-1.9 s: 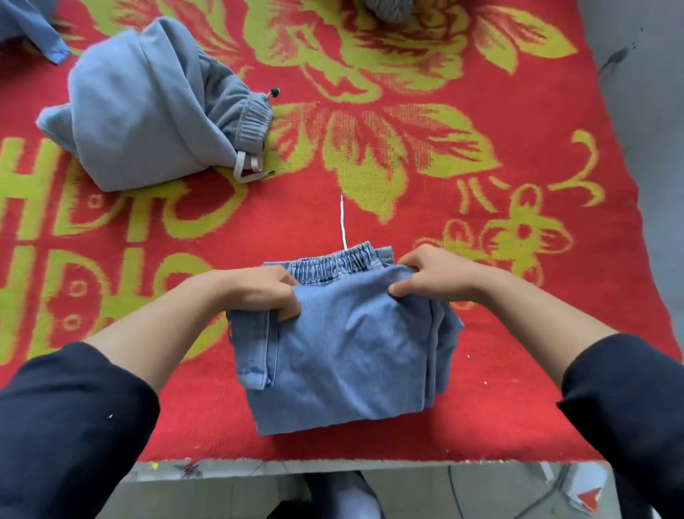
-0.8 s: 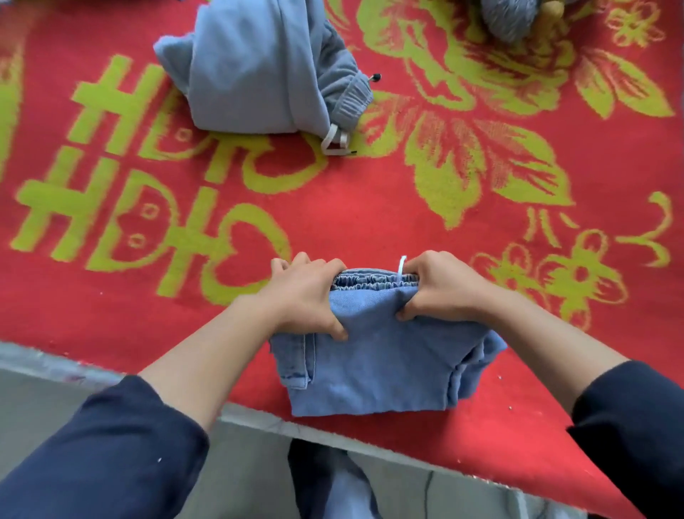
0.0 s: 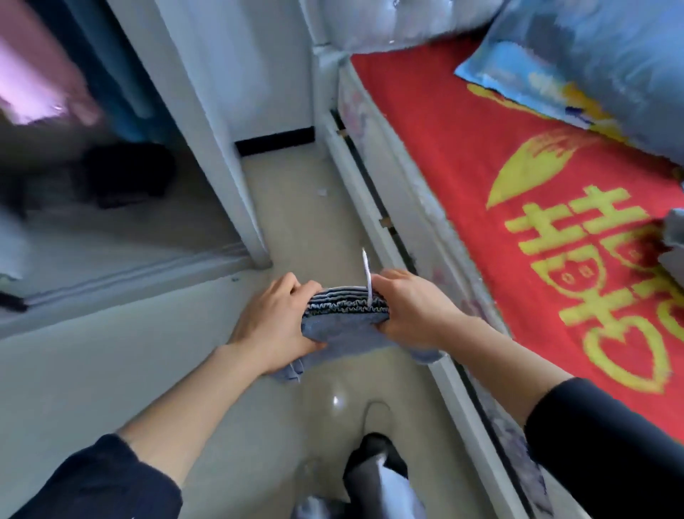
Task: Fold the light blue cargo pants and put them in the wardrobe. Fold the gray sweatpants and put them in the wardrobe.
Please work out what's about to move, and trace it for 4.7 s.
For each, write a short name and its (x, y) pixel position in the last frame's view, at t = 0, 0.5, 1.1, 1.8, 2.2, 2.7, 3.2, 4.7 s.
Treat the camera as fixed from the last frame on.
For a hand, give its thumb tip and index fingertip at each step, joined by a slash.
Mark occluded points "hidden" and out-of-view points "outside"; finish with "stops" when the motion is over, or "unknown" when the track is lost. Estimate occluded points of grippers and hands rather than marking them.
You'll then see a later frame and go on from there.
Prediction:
light blue cargo pants: (347, 330) (171, 267) (44, 253) (31, 245) (39, 246) outside outside hidden
left hand: (325, 343)/(321, 298) (151, 277)/(146, 244) (14, 262)/(20, 235) (7, 273)/(10, 257) (8, 279)/(17, 269) outside/(2, 246) (30, 182)/(54, 175) outside
right hand: (382, 317)/(376, 298) (189, 253)/(189, 239) (63, 237)/(64, 229) (66, 254)/(56, 247) (77, 265)/(58, 256) (25, 251)/(39, 234) (46, 207)/(94, 184) outside

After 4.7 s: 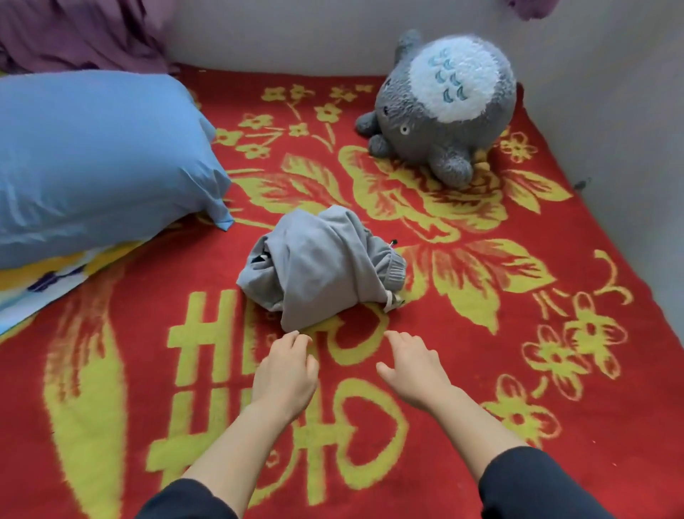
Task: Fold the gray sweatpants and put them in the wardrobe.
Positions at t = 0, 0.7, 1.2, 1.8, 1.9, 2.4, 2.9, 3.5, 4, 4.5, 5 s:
gray sweatpants: (321, 265) (324, 256) (341, 275) outside outside outside outside (616, 285) outside (584, 251) (438, 464)
left hand: (309, 347)/(310, 334) (379, 252)/(372, 270) (340, 291)/(357, 291) (316, 366)/(333, 389) (294, 363)/(293, 385) (549, 430)/(652, 375) outside outside unknown
right hand: (378, 355)/(385, 329) (385, 289)/(379, 277) (382, 347)/(373, 334) (455, 417)/(408, 353) (501, 403)/(444, 338) outside unknown

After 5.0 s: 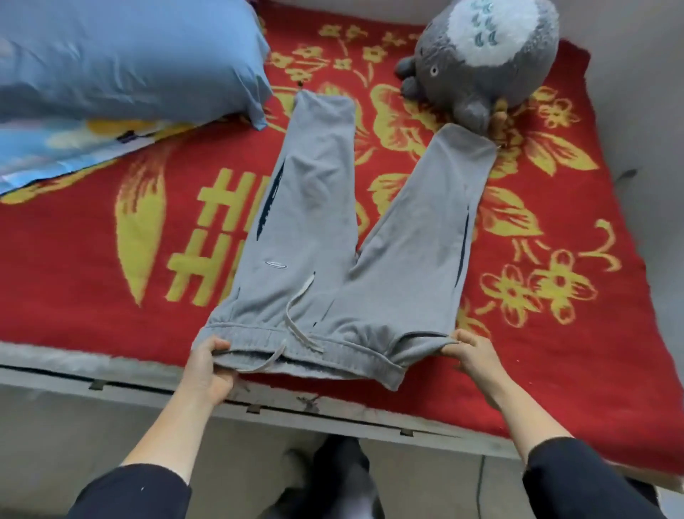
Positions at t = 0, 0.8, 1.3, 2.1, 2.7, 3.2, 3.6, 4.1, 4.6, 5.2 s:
gray sweatpants: (337, 273) (344, 297) (356, 295) (296, 259) (300, 241) (320, 230) (308, 208) (312, 213) (304, 234) (295, 248)
left hand: (232, 347)/(240, 331) (358, 400)/(352, 414) (363, 417)/(366, 424) (222, 388)/(246, 384) (272, 260)/(260, 242) (291, 227)/(293, 212) (269, 205)/(278, 207) (276, 209)/(277, 209) (257, 276)/(251, 277) (243, 315)/(242, 326)
right hand: (443, 355)/(449, 352) (421, 362)/(434, 357) (427, 356)/(432, 349) (246, 297)/(251, 292) (332, 222)/(330, 223) (381, 177)/(390, 178) (302, 112)/(305, 118) (303, 168)/(306, 153) (296, 256)/(294, 236) (303, 342)/(304, 343)

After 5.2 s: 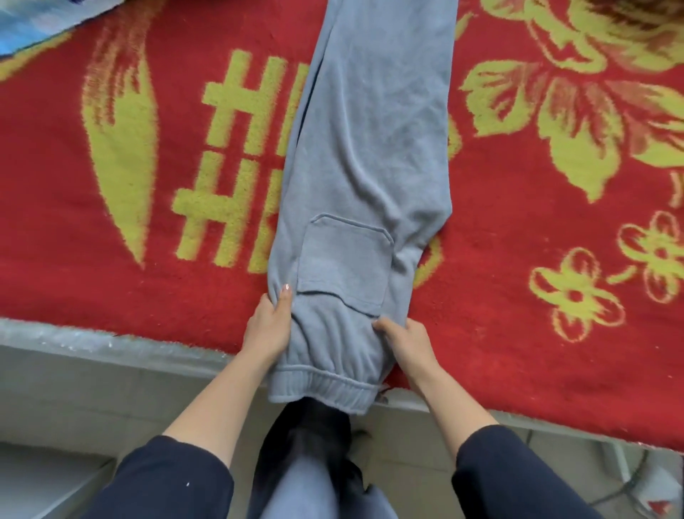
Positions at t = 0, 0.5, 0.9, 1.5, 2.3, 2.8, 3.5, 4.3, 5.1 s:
gray sweatpants: (361, 182) (389, 314) (411, 284) (393, 163) (389, 117) (389, 112) (402, 224) (388, 215) (386, 259)
left hand: (289, 284)/(284, 294) (342, 485)/(323, 480) (333, 340)/(344, 336) (338, 81)/(343, 82) (365, 201)/(369, 166) (350, 205)/(355, 196) (353, 247)/(346, 264) (375, 160)/(365, 139) (356, 240)/(350, 223)
right hand: (374, 322)/(376, 325) (414, 494)/(411, 484) (465, 357)/(469, 379) (461, 98)/(438, 111) (390, 201)/(393, 156) (433, 201)/(440, 208) (452, 253)/(462, 255) (412, 178)/(414, 140) (429, 237)/(426, 224)

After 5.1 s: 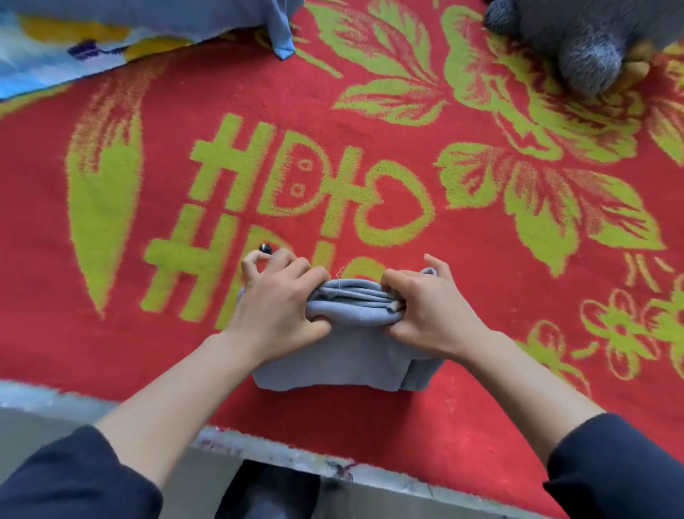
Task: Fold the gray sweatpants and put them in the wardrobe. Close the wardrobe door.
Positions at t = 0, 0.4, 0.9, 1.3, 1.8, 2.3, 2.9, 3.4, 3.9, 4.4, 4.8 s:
gray sweatpants: (351, 337) outside outside hidden outside outside outside outside stops
left hand: (322, 314)/(318, 295) outside unknown
right hand: (395, 313)/(393, 301) outside outside unknown

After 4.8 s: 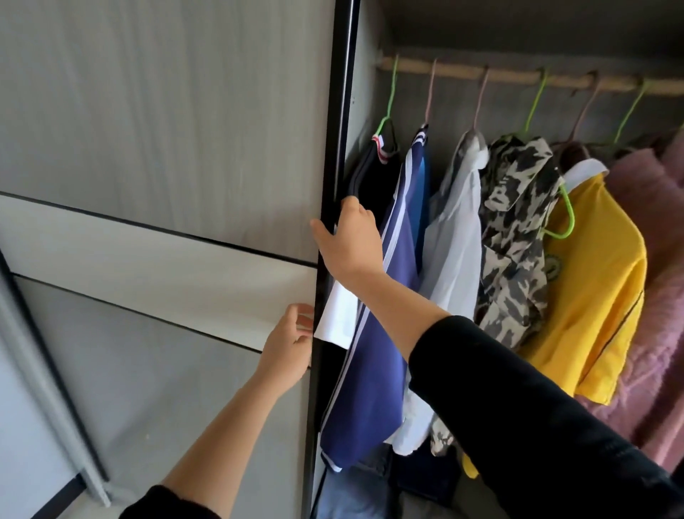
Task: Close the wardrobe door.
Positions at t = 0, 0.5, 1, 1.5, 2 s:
gray sliding wardrobe door: (171, 268) (235, 284) (391, 328) (548, 344) (664, 324)
left hand: (300, 334)/(317, 310) (360, 340)/(360, 337) (508, 375)/(502, 363) (631, 444)/(659, 347) outside
right hand: (317, 216)/(336, 216) (370, 228)/(395, 233) (543, 259)/(559, 251) outside outside

